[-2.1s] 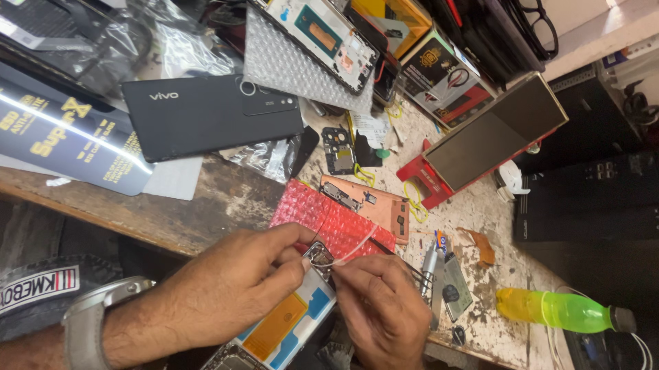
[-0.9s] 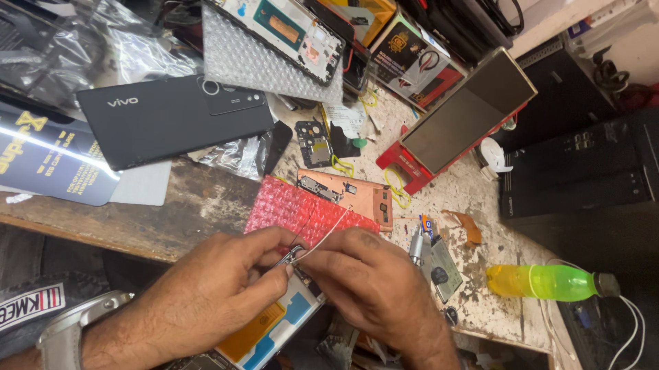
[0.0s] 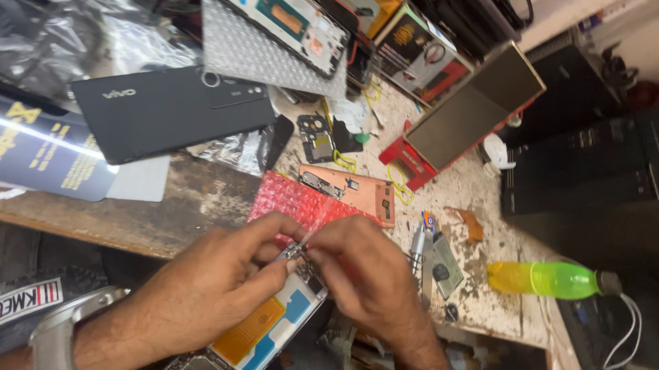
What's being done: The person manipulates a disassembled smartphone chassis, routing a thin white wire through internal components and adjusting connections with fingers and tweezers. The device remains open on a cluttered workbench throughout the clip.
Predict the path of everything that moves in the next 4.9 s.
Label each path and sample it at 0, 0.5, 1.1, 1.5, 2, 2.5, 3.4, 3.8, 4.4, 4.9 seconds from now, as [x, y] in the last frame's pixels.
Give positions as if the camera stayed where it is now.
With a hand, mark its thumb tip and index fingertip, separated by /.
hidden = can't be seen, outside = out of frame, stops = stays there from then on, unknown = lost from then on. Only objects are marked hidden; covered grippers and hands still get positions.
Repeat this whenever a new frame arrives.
open smartphone chassis with orange and blue film: [257, 327] [277, 315] [278, 314] [282, 312] [285, 313] [280, 315] [283, 316] [284, 316] [278, 321] [278, 318]
thin white wire: [314, 224] [306, 211] [310, 230] [304, 221] [296, 230] [304, 212] [308, 230] [289, 219] [300, 228] [300, 218]
left hand: [290, 273]/[295, 245] [294, 263]/[305, 234] [290, 269]/[302, 233] [296, 269]/[309, 234] [296, 273]/[308, 238] [293, 273]/[305, 237] [295, 274]/[302, 233] [294, 267]/[299, 234] [287, 276]/[296, 238] [289, 272]/[298, 241]
right hand: [316, 259]/[316, 238] [334, 270]/[343, 252] [337, 282]/[336, 251] [338, 280]/[340, 249] [334, 287]/[341, 254] [332, 288]/[337, 252] [336, 281]/[339, 250] [331, 276]/[336, 252] [325, 278]/[336, 261] [327, 278]/[339, 257]

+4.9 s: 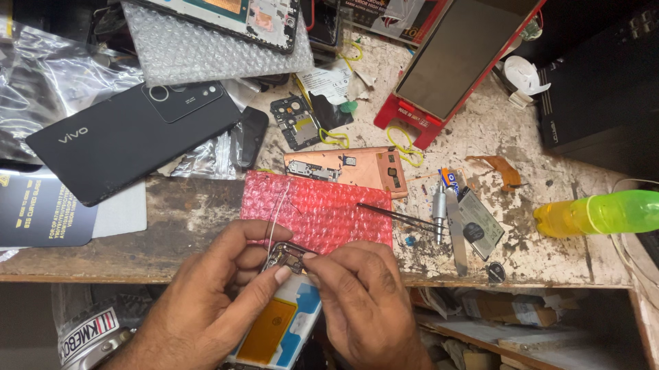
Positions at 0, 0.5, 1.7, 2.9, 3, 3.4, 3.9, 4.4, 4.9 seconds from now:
thin white wire: [275, 220] [283, 215] [286, 211] [277, 208] [276, 208] [274, 211] [273, 211] [265, 212] [278, 215]
right hand: [314, 277]/[315, 255] [312, 282]/[313, 262] [312, 278]/[313, 262] [313, 269]/[323, 249] [313, 269]/[322, 249] [312, 269]/[321, 250] [313, 269]/[321, 250] [311, 270]/[318, 248] [300, 272]/[313, 246]

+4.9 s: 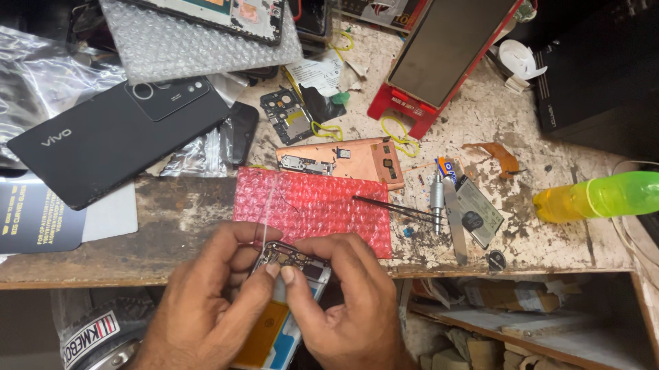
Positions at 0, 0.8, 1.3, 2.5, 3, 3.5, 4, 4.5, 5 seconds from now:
open smartphone chassis with orange and blue film: [266, 329] [260, 344] [263, 348] [249, 351] [256, 349] [259, 350] [261, 351] [263, 351] [267, 353]
thin white wire: [268, 214] [286, 224] [310, 237] [281, 220] [291, 229] [292, 226] [304, 228] [297, 231] [302, 238]
left hand: [267, 271]/[271, 240] [268, 294]/[269, 251] [265, 297]/[271, 255] [262, 292]/[274, 254] [266, 291]/[266, 249] [266, 295]/[269, 252] [266, 299]/[269, 257] [264, 300]/[272, 260] [264, 307]/[274, 264]
right hand: [292, 271]/[304, 245] [282, 280]/[290, 255] [282, 279]/[289, 258] [283, 287]/[289, 258] [284, 286]/[290, 259] [287, 285]/[294, 258] [284, 289]/[294, 261] [282, 294]/[293, 265] [286, 289]/[293, 270]

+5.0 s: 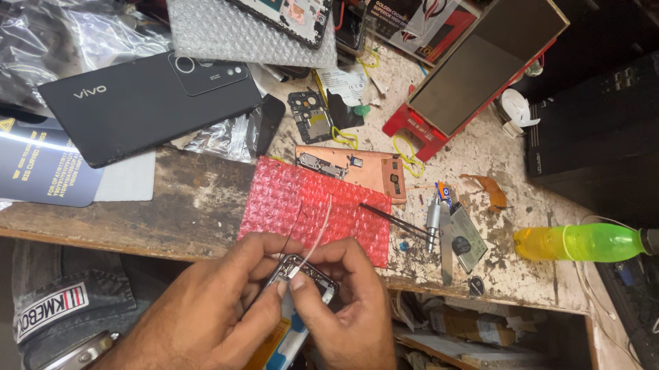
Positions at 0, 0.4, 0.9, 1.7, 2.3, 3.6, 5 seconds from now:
open smartphone chassis with orange and blue film: [273, 339] [271, 339] [267, 336] [271, 336] [270, 333] [259, 336] [256, 334]
thin white wire: [320, 232] [324, 235] [293, 222] [302, 222] [291, 220] [276, 222] [266, 222]
left hand: [277, 293]/[288, 254] [270, 295]/[285, 249] [273, 290]/[285, 252] [270, 287]/[281, 245] [269, 283]/[274, 246] stops
right hand: [298, 279]/[307, 262] [295, 278]/[308, 261] [305, 282]/[310, 259] [303, 273]/[311, 250] [301, 270]/[310, 247] [315, 292]/[300, 277] [311, 281]/[312, 258]

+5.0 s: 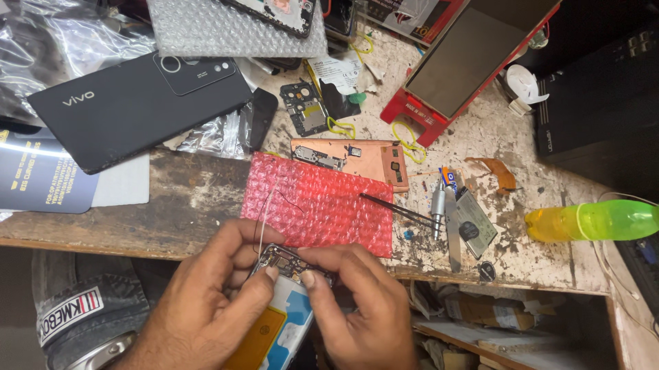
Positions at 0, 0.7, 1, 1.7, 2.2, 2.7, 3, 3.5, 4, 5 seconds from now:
open smartphone chassis with orange and blue film: [259, 333] [274, 330] [276, 331] [277, 331] [277, 329] [280, 343] [280, 365] [233, 313] [164, 253] [202, 257]
thin white wire: [265, 221] [274, 224] [281, 227] [266, 227] [267, 221] [311, 237] [319, 256] [369, 265] [334, 283] [358, 330]
left hand: [268, 279]/[278, 242] [273, 284]/[284, 246] [273, 286]/[285, 246] [274, 280]/[283, 244] [277, 279]/[287, 243] [279, 295]/[286, 244] [279, 319]/[284, 254] [208, 298]/[204, 232] [249, 312]/[228, 236] [255, 335]/[256, 286]
right hand: [312, 278]/[311, 255] [300, 290]/[307, 256] [300, 291]/[309, 257] [293, 287]/[308, 258] [291, 284]/[304, 251] [301, 280]/[308, 260] [301, 301]/[305, 282] [347, 294]/[352, 264] [297, 308]/[295, 275] [307, 326]/[315, 302]

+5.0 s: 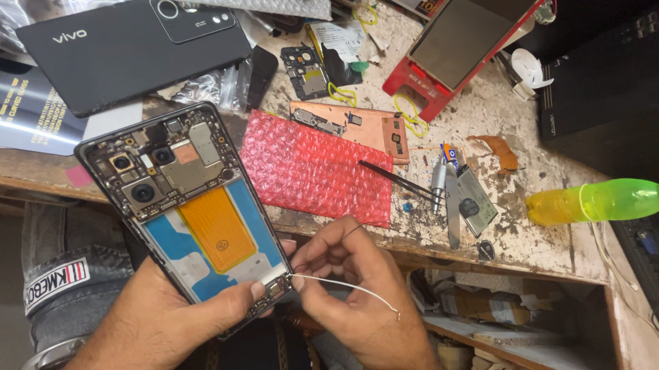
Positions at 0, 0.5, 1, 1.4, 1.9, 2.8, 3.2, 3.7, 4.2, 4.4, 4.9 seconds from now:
open smartphone chassis with orange and blue film: [196, 211] [198, 215] [193, 212] [187, 215] [184, 215] [184, 227] [190, 225] [194, 219] [195, 233] [194, 238] [195, 245]
thin white wire: [352, 287] [343, 288] [332, 299] [260, 338] [281, 337] [287, 328] [285, 329] [278, 334] [268, 344] [265, 351] [274, 334]
left hand: [247, 295]/[250, 249] [242, 285]/[253, 234] [233, 283]/[249, 232] [238, 290]/[247, 236] [240, 301]/[247, 249] [245, 309]/[262, 255] [246, 307]/[263, 254] [238, 299]/[250, 239] [232, 320]/[259, 257] [232, 332]/[258, 268] [225, 341]/[251, 268]
right hand: [301, 283]/[309, 258] [294, 286]/[303, 261] [298, 289]/[284, 265] [288, 311]/[260, 295] [296, 292]/[303, 254] [295, 291]/[305, 260] [284, 301]/[288, 285] [285, 305]/[294, 293] [288, 321]/[308, 277] [286, 330]/[306, 284] [285, 319]/[304, 278]

